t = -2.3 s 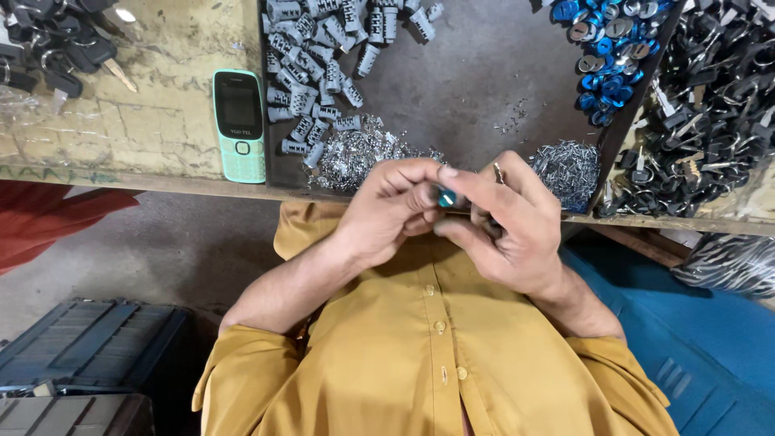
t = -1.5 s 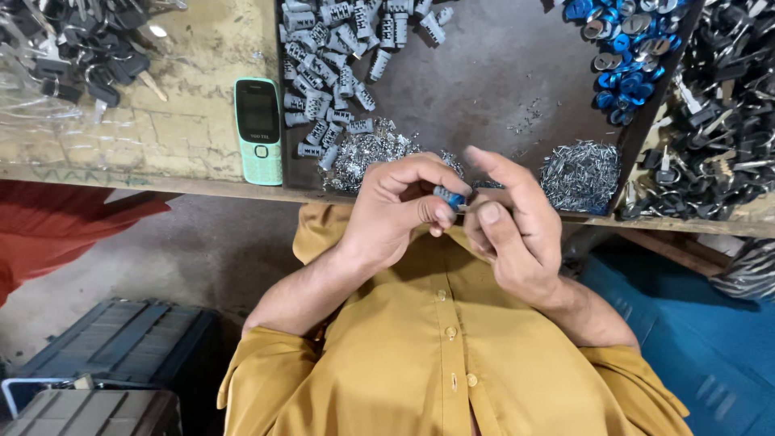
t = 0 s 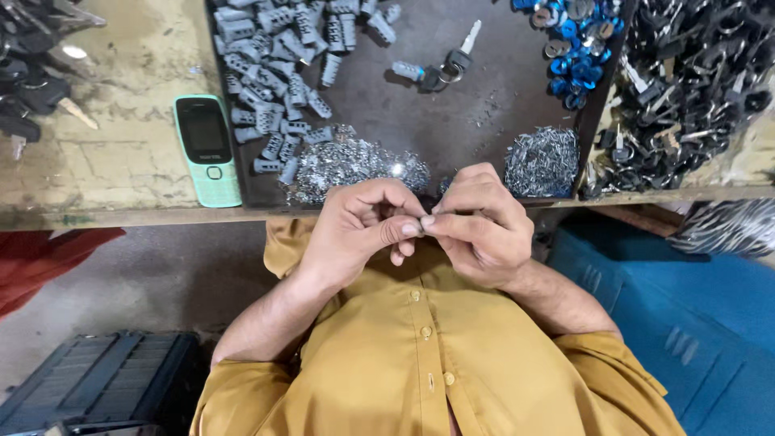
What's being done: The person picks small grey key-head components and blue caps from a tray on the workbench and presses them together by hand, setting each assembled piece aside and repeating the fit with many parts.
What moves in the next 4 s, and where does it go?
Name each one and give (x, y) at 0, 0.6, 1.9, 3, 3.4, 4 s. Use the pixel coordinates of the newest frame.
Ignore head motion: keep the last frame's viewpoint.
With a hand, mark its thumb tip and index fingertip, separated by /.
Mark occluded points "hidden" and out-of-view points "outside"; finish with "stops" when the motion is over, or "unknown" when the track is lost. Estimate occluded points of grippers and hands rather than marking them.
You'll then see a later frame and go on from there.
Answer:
left hand: (413, 222)/(417, 217) (422, 214)/(415, 210) (449, 199)/(443, 199) (447, 194)/(440, 196) (449, 195)/(440, 197) (465, 193)/(465, 200)
right hand: (420, 221)/(431, 218) (431, 213)/(447, 193) (468, 200)/(470, 192) (551, 178)/(559, 160) (565, 168)/(573, 162) (472, 202)/(491, 199)

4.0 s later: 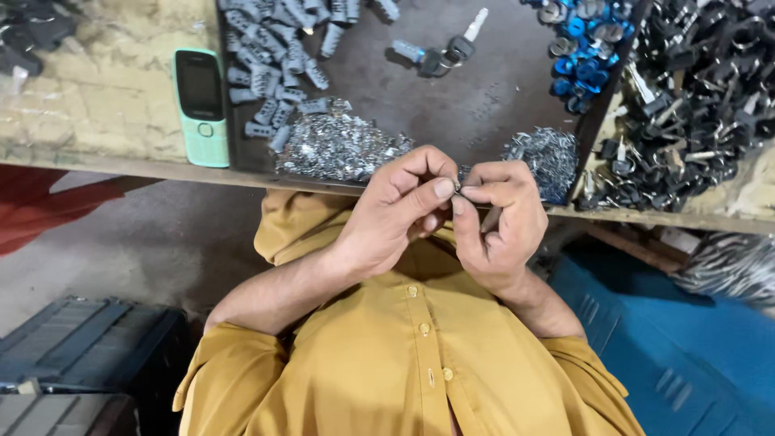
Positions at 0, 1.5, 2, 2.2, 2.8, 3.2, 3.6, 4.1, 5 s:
grey slotted lock cylinder: hidden hidden (354, 76) (385, 148) (416, 180) (417, 195) (414, 193) (413, 180) hidden
left hand: (449, 181)/(448, 189) (340, 139)/(337, 145) (332, 143)/(332, 147) (353, 154)/(353, 156) (393, 186)/(389, 189) (399, 194)/(391, 190) (405, 189)/(386, 188) (402, 183)/(399, 174) (394, 174)/(386, 165)
right hand: (455, 192)/(474, 190) (387, 43)/(388, 11) (357, 82)/(344, 56) (389, 151)/(381, 126) (421, 178)/(415, 161) (421, 188)/(416, 172) (424, 179)/(414, 169) (398, 206)/(424, 168) (543, 1)/outside

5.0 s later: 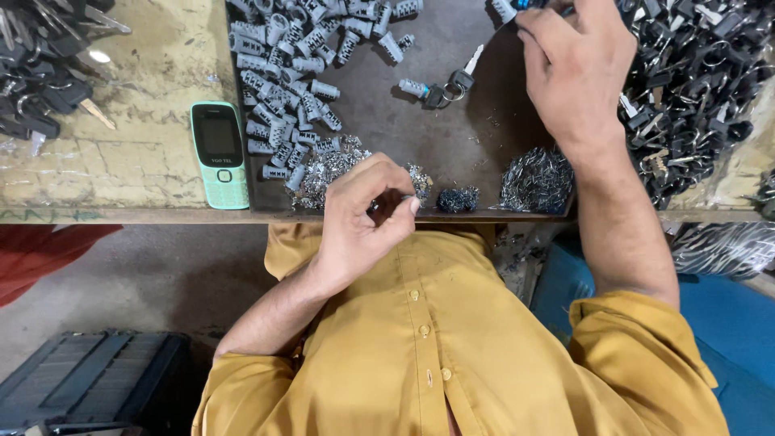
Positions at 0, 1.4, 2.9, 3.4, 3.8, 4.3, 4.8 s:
grey lock cylinder with blue cap: (413, 88) (413, 88) hidden (416, 51) hidden hidden hidden
pair of black-headed keys on a ring: (452, 88) (452, 88) (446, 205) hidden hidden hidden hidden
grey slotted lock cylinder: hidden (383, 189) (410, 215) hidden hidden hidden hidden
blue lock cap: (523, 5) (390, 187) (417, 213) hidden hidden hidden hidden
left hand: (410, 204)/(402, 197) (388, 195)/(390, 178) (414, 228)/(416, 197) (378, 186)/(367, 179) (380, 195)/(375, 187) (376, 197)/(373, 188) (344, 205)/(334, 200)
right hand: (533, 39)/(533, 30) (471, 114)/(473, 72) (435, 206)/(441, 179) (426, 66)/(418, 44) outside (440, 112)/(436, 102) (401, 182)/(388, 176)

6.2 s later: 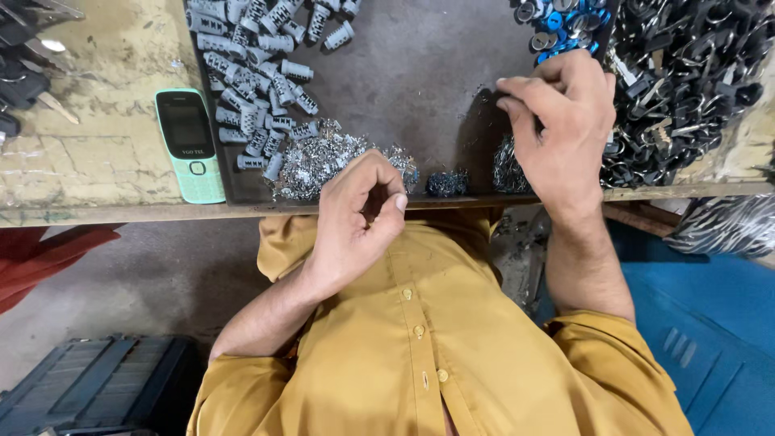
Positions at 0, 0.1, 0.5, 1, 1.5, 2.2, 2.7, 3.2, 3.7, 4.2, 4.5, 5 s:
left hand: (400, 199)/(390, 198) (400, 199)/(389, 198) (400, 195)/(386, 197) (417, 189)/(410, 189) (413, 193)/(404, 190) (429, 195)/(429, 197) (436, 191)/(432, 195) (436, 198)/(432, 199) (460, 218)/(455, 218) (467, 200)/(465, 206) (468, 200)/(468, 205) (476, 199)/(475, 203)
right hand: (508, 106)/(506, 91) (509, 103)/(500, 93) (504, 86)/(504, 80) (520, 88)/(522, 82) (511, 90)/(514, 89) (443, 187)/(453, 184) (453, 189)/(457, 180) (536, 178)/(542, 165) (576, 158)/(578, 167) (476, 206)/(494, 204) (482, 202)/(497, 201) (490, 201)/(503, 197)

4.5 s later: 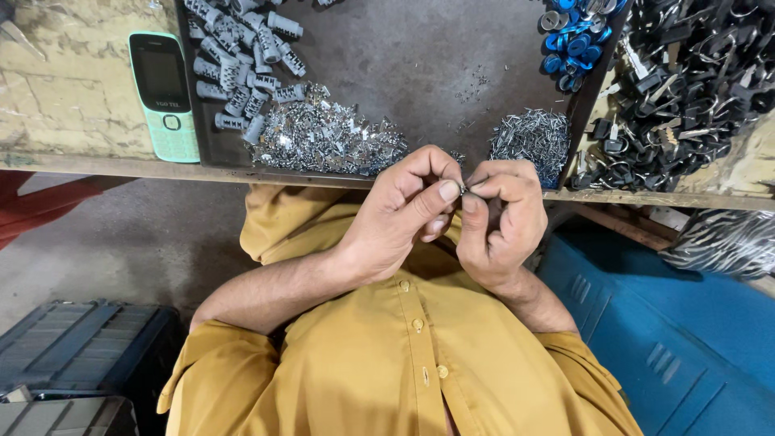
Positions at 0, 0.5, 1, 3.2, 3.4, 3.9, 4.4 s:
grey slotted lock cylinder: hidden hidden hidden hidden outside (310, 32) (371, 117)
left hand: (452, 183)/(452, 189) (460, 183)/(459, 188) (491, 188)/(484, 191) (344, 134)/(339, 141) (340, 133)/(333, 141) (341, 138)/(335, 142) (352, 164)/(349, 167)
right hand: (467, 187)/(483, 187) (476, 187)/(490, 184) (488, 194)/(511, 193) outside outside outside (393, 139)/(378, 113)

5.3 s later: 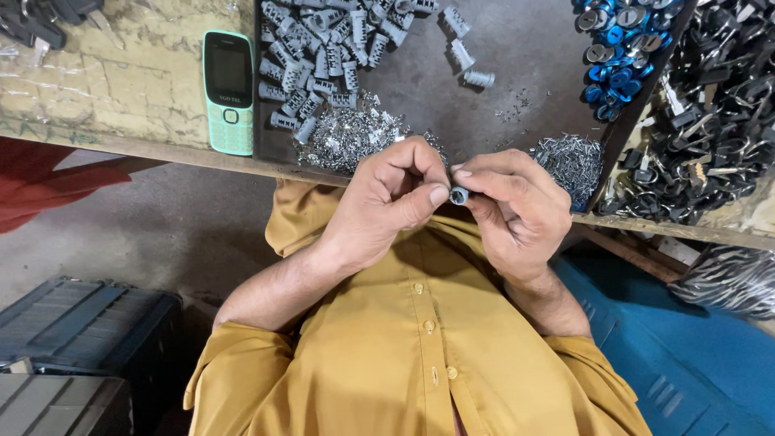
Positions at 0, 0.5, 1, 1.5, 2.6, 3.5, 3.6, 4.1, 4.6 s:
grey slotted lock cylinder: (459, 195) (456, 200) (461, 188) hidden (440, 198) (453, 171) (454, 170) (455, 183) hidden
blue lock cap: hidden hidden hidden hidden (449, 187) (463, 173) (463, 173) (472, 187) hidden
pair of black-headed keys on a ring: hidden hidden hidden hidden hidden (689, 119) (689, 131) (627, 221) (495, 202)
left hand: (441, 192)/(434, 189) (445, 203)/(428, 196) (450, 202)/(456, 186) (418, 169)/(418, 161) (454, 202)/(453, 175) (467, 180)/(464, 162) (467, 181)/(464, 163) (461, 187)/(477, 173) (459, 200)/(478, 175)
right hand: (461, 186)/(465, 173) (459, 189)/(466, 180) (466, 187)/(480, 178) (570, 68)/(571, 63) (447, 231)/(462, 186) (682, 116)/(714, 110) (707, 129)/(750, 117) (619, 195)/(619, 193) (486, 186)/(501, 194)

